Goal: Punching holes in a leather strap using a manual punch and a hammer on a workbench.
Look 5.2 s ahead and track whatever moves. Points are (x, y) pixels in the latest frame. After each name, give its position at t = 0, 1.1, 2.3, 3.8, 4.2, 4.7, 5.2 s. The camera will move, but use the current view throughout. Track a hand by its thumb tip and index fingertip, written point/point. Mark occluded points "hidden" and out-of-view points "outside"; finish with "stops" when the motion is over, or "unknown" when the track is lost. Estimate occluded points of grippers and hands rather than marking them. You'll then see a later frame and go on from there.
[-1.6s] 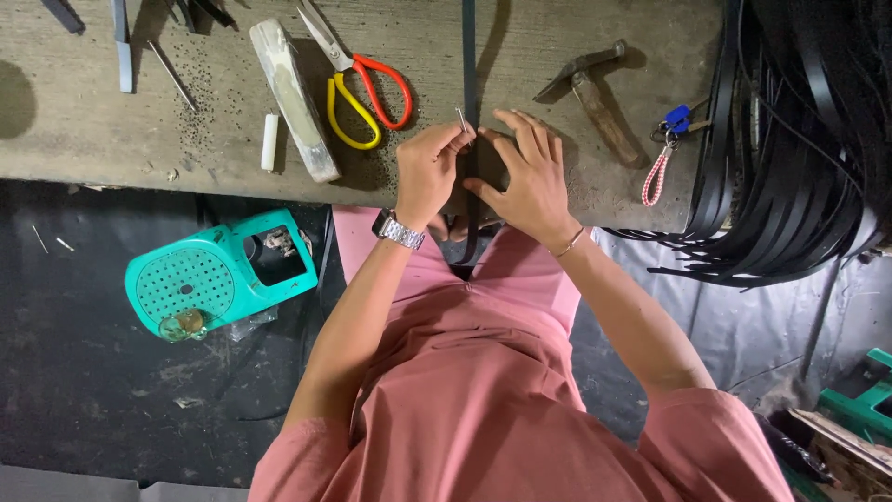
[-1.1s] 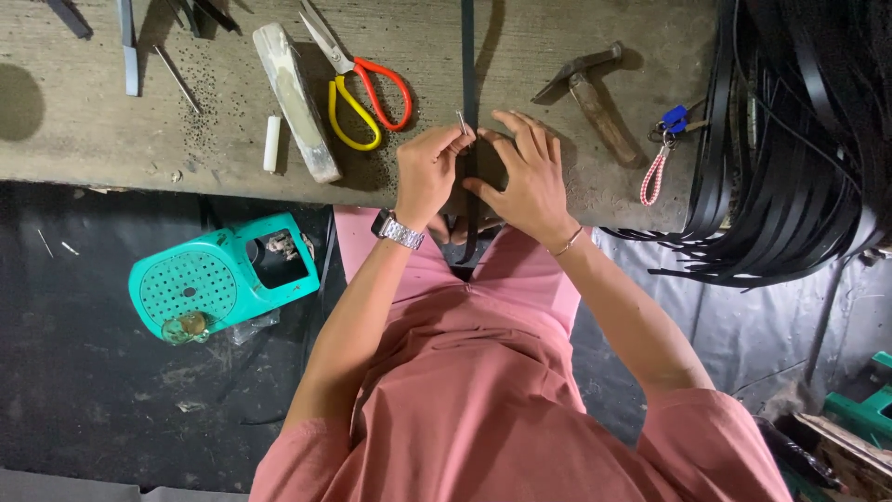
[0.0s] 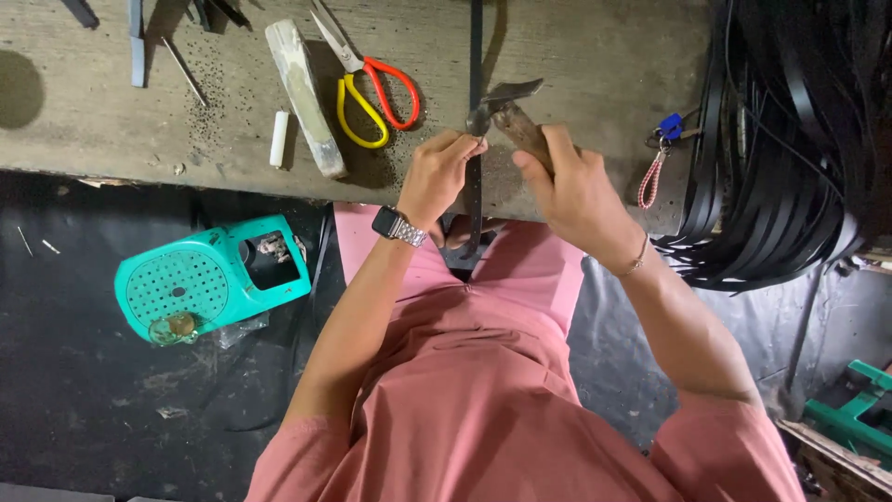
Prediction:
wooden-handled hammer: (524, 134) (578, 101) (578, 101) (581, 100) (592, 94) (528, 131) (533, 133)
metal hole punch: (479, 141) (476, 132) (464, 113) (478, 124) (477, 122) (479, 132) (481, 133)
black leather strap: (475, 77) (476, 100) (475, 98) (473, 86) stops
left hand: (476, 145)/(479, 152) (476, 139)/(479, 148) (464, 120)/(473, 127) (463, 133)/(481, 140) (461, 134)/(478, 142) (472, 133)/(473, 148) (474, 135)/(478, 147)
right hand: (519, 154)/(542, 157) (474, 160)/(483, 126) (470, 168)/(482, 130) (581, 129)/(598, 106) (594, 117)/(599, 112) (527, 166)/(551, 149) (537, 166)/(553, 150)

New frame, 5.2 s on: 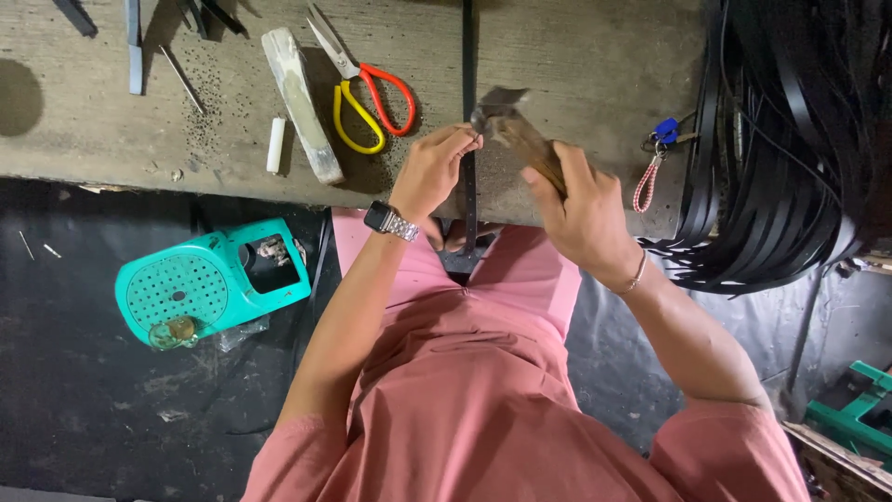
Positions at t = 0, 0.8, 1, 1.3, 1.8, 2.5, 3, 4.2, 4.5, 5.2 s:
wooden-handled hammer: (525, 139) (537, 135) (571, 110) (562, 114) stops
metal hole punch: (475, 138) (475, 136) (475, 133) (473, 129) (431, 111) (422, 135) (420, 142) stops
black leather strap: (470, 89) (470, 89) (470, 89) (470, 89) (470, 89) (459, 95) (480, 98) (416, 87) (418, 88) (423, 79)
left hand: (469, 140)/(473, 152) (470, 141)/(475, 150) (470, 139)/(477, 147) (467, 138)/(474, 145) (435, 115)/(433, 119) (417, 152)/(420, 147) (488, 189)/(504, 178) (382, 157)/(397, 141) (385, 157)/(399, 141) (382, 167)/(396, 151)
right hand: (531, 172)/(547, 155) (541, 173)/(556, 155) (573, 133)/(587, 106) (500, 149)/(516, 114) (461, 172)/(492, 131) (465, 204)/(481, 197) (491, 229)/(500, 225) (451, 203)/(474, 141) (435, 203)/(439, 147) (470, 297)/(463, 276)

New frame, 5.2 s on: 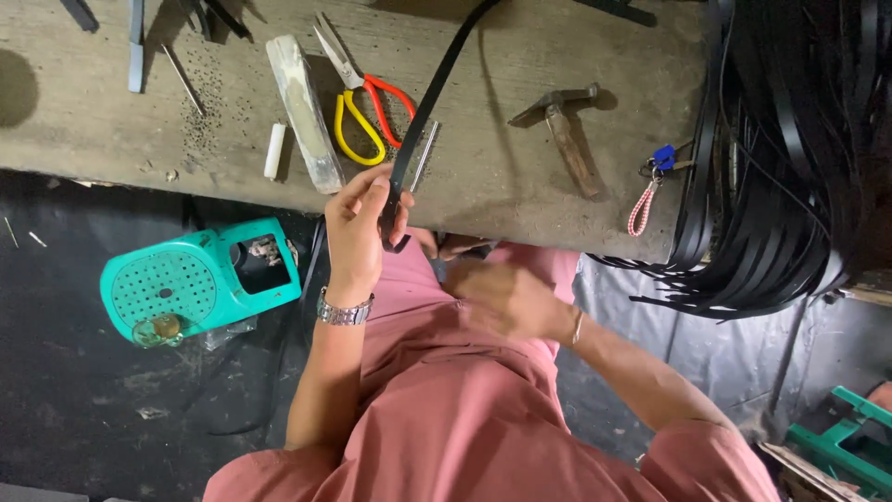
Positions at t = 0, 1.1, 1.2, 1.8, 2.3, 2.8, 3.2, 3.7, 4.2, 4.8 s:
black leather strap: (429, 98) (465, 131) (461, 131) (481, 147) (524, 209) (580, 433) (467, 230) hidden hidden hidden
left hand: (384, 182)/(398, 167) (462, 214)/(469, 194) (446, 215)/(464, 200) (455, 293)/(455, 289) (469, 347)/(469, 322) (338, 434)/(338, 431) (171, 213)/(109, 225) outside (552, 303)/(595, 324) outside
right hand: (465, 315)/(458, 294) (455, 269)/(459, 279) (443, 266)/(443, 281) (454, 253)/(440, 265) (461, 364)/(470, 375) (826, 412)/(804, 411) (756, 230)/(754, 278) outside (613, 186)/(622, 170) (680, 304)/(697, 292)

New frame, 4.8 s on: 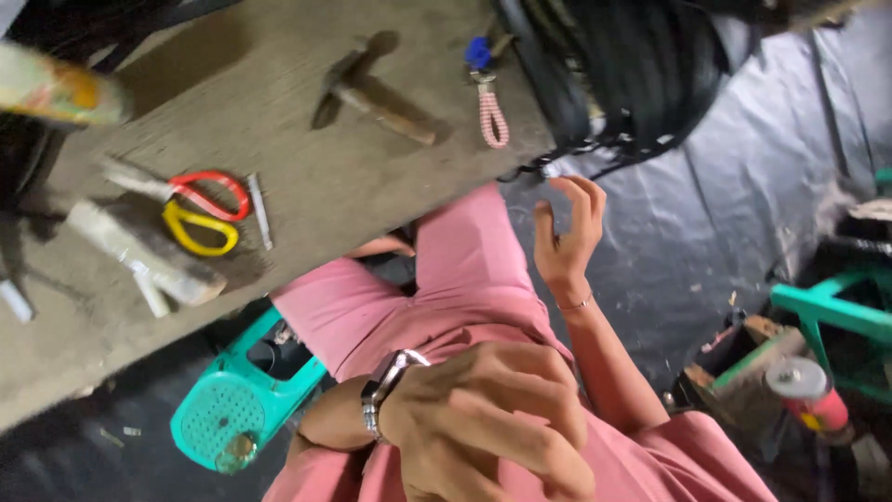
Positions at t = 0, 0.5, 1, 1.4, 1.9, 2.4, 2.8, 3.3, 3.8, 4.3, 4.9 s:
black leather strap: hidden hidden (597, 127) (527, 120) (500, 143) (382, 140) (384, 233) (362, 224) (301, 184) (268, 155) (270, 159)
left hand: outside/(508, 492) (588, 225)/(585, 226) (556, 208)/(563, 200) (522, 197)/(523, 218) (463, 292)/(451, 310) (338, 296)/(357, 287) (367, 315)/(350, 349) (339, 348)/(332, 371) (299, 317)/(303, 295) (312, 250)/(300, 232) (355, 292)/(360, 286)
right hand: (550, 202)/(552, 184) (619, 154)/(639, 146) (593, 165)/(598, 155) (492, 257)/(498, 260) (523, 98)/(496, 91) (331, 271)/(330, 292) (349, 399)/(362, 398) (357, 226)/(336, 211) (155, 6)/(182, 1) (310, 230)/(289, 220) (294, 255)/(280, 199)

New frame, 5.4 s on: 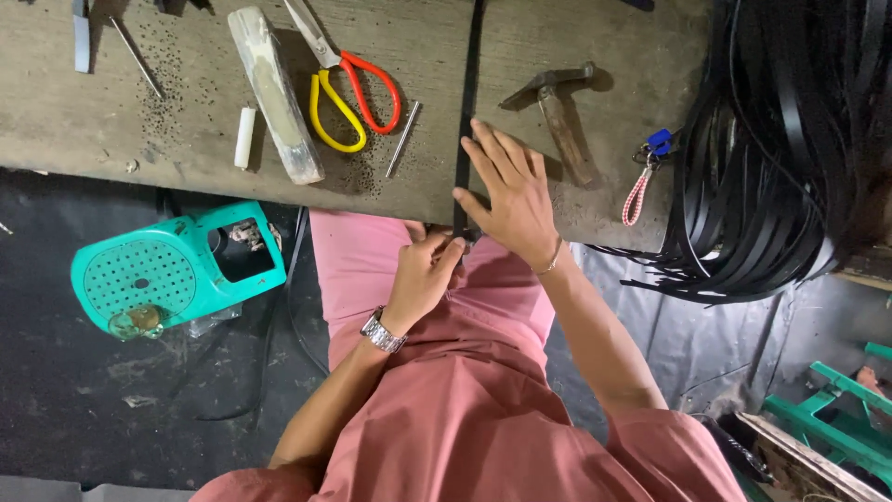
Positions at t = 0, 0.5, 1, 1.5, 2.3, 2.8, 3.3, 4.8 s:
metal hole punch: (403, 139) (403, 139) (408, 138) (413, 114) (465, 204) (441, 177) (472, 155) (508, 153)
left hand: (471, 243)/(468, 264) (446, 242)/(430, 264) (397, 159)/(388, 156) (416, 147)/(424, 119) (389, 209)/(399, 184) (250, 127)/(219, 110) (246, 123)/(218, 111) (246, 126)/(230, 111)
right hand: (453, 189)/(462, 140) (443, 195)/(457, 141) (441, 203)/(459, 143) (443, 206)/(463, 145) (456, 207)/(445, 192) (450, 199)/(438, 184) (482, 174)/(471, 161) (522, 163)/(503, 152)

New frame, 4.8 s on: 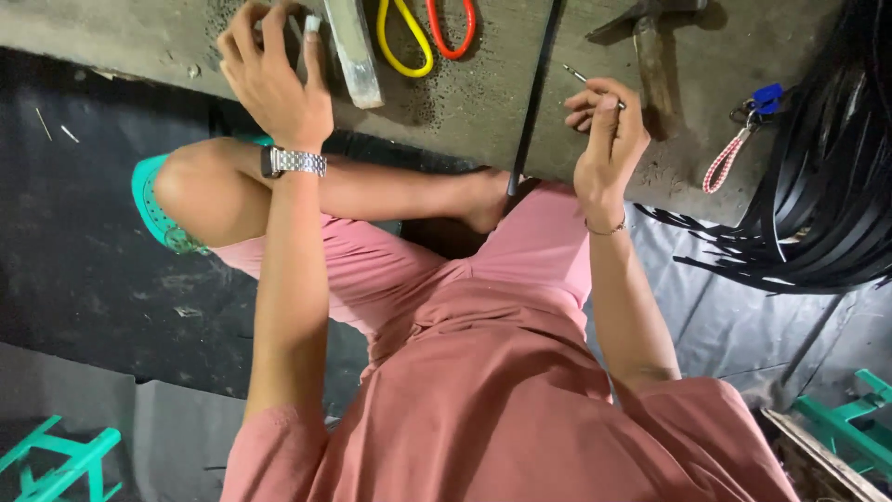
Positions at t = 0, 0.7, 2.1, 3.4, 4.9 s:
metal hole punch: (594, 86) (584, 88) (594, 84) (591, 95) (512, 113)
white wax stick: (308, 42) (309, 45) (290, 31) (475, 91) (479, 108)
left hand: (309, 27)/(293, 9) (303, 35)/(294, 17) (282, 30)/(283, 22) (493, 90)/(475, 81) (475, 126)/(461, 145)
right hand: (612, 98)/(588, 85) (597, 101)/(582, 87) (614, 98)/(586, 82) (596, 96)/(578, 83) (491, 121)/(486, 113)

